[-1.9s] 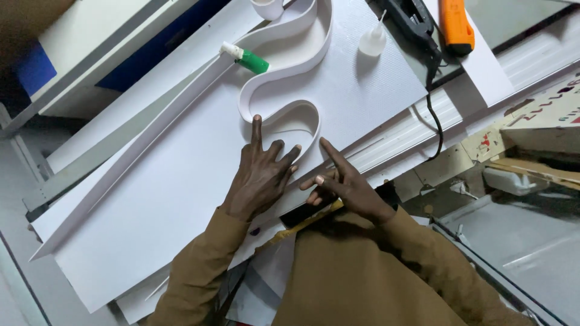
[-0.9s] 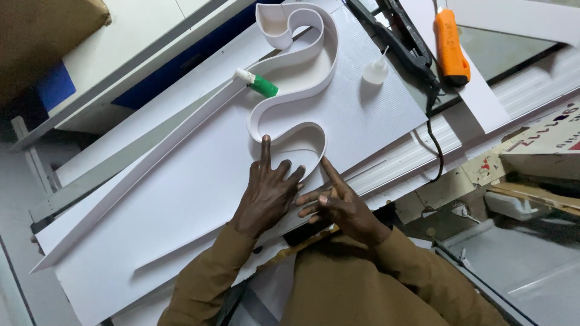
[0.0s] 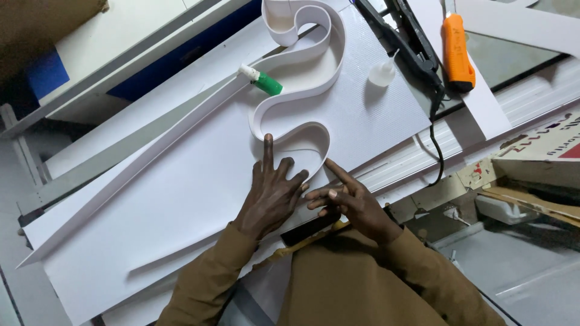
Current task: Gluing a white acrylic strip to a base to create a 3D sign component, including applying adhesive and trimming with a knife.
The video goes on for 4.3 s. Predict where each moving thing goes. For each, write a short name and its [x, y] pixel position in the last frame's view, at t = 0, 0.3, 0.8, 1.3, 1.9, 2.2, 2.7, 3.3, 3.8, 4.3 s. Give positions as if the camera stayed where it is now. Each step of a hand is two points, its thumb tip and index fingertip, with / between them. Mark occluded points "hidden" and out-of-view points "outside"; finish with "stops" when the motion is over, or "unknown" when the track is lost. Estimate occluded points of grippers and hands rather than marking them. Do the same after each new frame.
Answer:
small translucent glue bottle: [382, 74] [382, 74] [382, 74] [381, 73] [343, 110] [304, 123] [300, 128] [302, 125] [297, 133] [398, 98]
left hand: [308, 186]/[306, 176] [307, 186]/[303, 177] [304, 187]/[300, 181] [302, 184]/[299, 178] [275, 175]/[283, 172] [280, 168]/[282, 172] [281, 176]/[285, 180] [279, 176]/[283, 181] [277, 171]/[282, 177] [292, 177]/[287, 180]
right hand: [330, 193]/[325, 159] [325, 193]/[327, 155] [366, 148]/[366, 127] [366, 76]/[380, 56] [335, 123]/[334, 99] [293, 138]/[293, 117] [289, 141]/[288, 121] [290, 137]/[289, 117] [288, 143]/[286, 128] [382, 107]/[398, 87]

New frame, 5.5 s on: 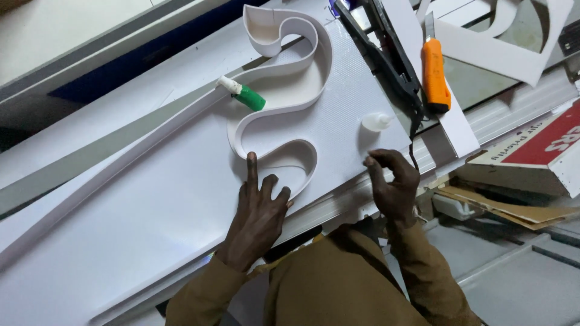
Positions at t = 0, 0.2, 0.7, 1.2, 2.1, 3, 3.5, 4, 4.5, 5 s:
left hand: [292, 201]/[284, 194] [292, 201]/[285, 194] [301, 205]/[304, 173] [299, 205]/[310, 176] [302, 202]/[310, 173] [293, 207]/[302, 189] [294, 204]/[296, 189] [288, 200]/[305, 182] [279, 199]/[309, 185] [277, 196]/[308, 187]
right hand: [369, 157]/[370, 154] [313, 160]/[322, 151] [318, 157]/[324, 150] [321, 154]/[315, 144] [326, 213]/[314, 198] [328, 214]/[312, 195] [322, 209]/[312, 194] [320, 203]/[316, 204] [318, 203]/[319, 209] [324, 217]/[316, 219]

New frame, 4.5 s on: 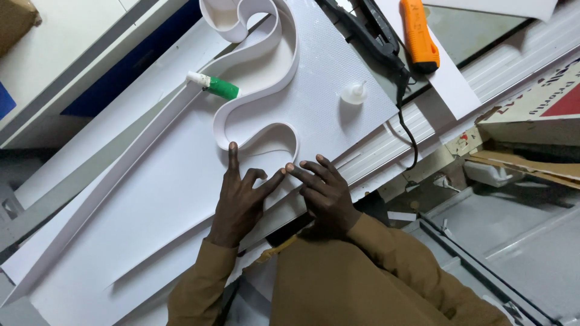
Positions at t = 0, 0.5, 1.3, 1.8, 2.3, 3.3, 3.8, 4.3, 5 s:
right hand: [295, 187]/[300, 193] [303, 201]/[294, 203] [296, 208]/[293, 200] [300, 205]/[298, 201] [283, 209]/[279, 201] [287, 209]/[284, 186] [289, 207]/[285, 194] stops

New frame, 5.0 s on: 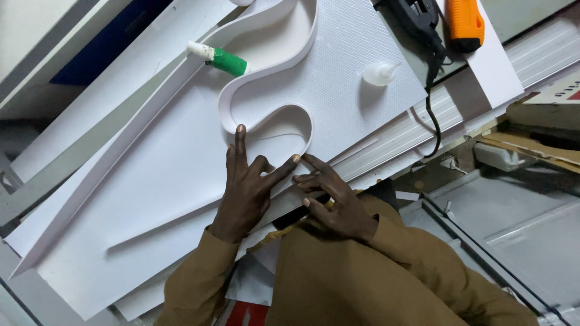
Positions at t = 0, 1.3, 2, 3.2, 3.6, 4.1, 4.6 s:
green spray bottle with white nozzle: [222, 60] [216, 59] [307, 136] [342, 134] [424, 73] [403, 67] [401, 68]
right hand: [302, 198]/[296, 184] [212, 76]/[214, 45] [295, 118]/[308, 153] [334, 128]/[334, 150] [419, 69]/[427, 51] [388, 82]/[411, 45] [301, 116]/[295, 108]

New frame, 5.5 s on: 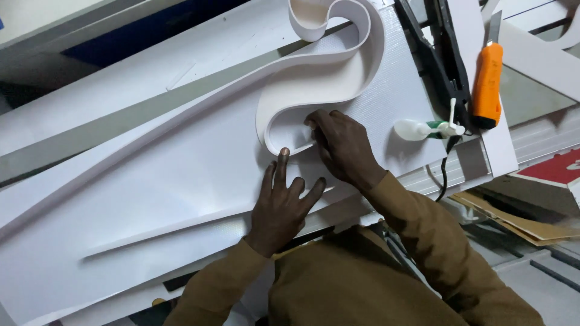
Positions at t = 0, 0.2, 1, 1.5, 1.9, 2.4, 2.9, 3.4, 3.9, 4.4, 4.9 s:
orange utility knife: [488, 81] [488, 81] [488, 81] [488, 81] [488, 81] [489, 79] [527, 77] [367, 187] [386, 207] [384, 208] [380, 209]
left hand: [299, 195]/[322, 184] [303, 191]/[313, 183] [315, 183]/[317, 185] [316, 187]/[317, 191] [325, 188]/[319, 192] [331, 192]/[322, 194] [325, 192]/[324, 185] [323, 190]/[320, 189] [313, 177]/[313, 190] [313, 177]/[314, 188] [316, 180]/[315, 189]
right hand: [317, 127]/[311, 124] [317, 128]/[309, 122] [312, 130]/[304, 123] [376, 164]/[367, 158] [351, 196]/[346, 175] [515, 112]/[522, 105] [560, 93]/[568, 72] [372, 214]/[366, 192] [371, 218]/[371, 197] [369, 218]/[367, 195] [367, 221]/[367, 194]

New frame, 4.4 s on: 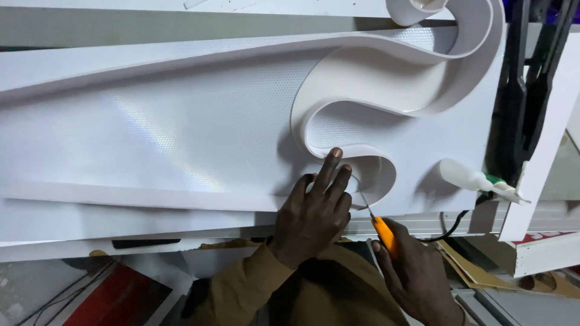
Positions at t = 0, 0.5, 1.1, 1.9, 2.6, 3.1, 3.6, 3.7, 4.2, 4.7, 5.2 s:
orange utility knife: [384, 234] [381, 234] [377, 232] [384, 233] [430, 253] [561, 249] outside outside [392, 220] [389, 225] [387, 230]
white acrylic strip: [181, 198] [181, 198] [181, 198] [181, 198] [272, 242] outside outside stops
left hand: [344, 190]/[338, 201] [344, 193]/[337, 201] [341, 192]/[335, 204] [331, 202]/[334, 201] [412, 289]/[432, 284] [479, 317]/[533, 324] [363, 232]/[378, 220] [357, 225]/[370, 219] [354, 220]/[358, 225] [355, 209]/[355, 214] [358, 206]/[359, 208]
right hand: [375, 246]/[378, 218] [373, 248]/[380, 219] [370, 246]/[372, 220] [378, 250]/[382, 226] [437, 290]/[413, 255] [566, 270]/[578, 259] outside outside [395, 255]/[395, 226] [379, 240]/[385, 215] [378, 242]/[382, 216]

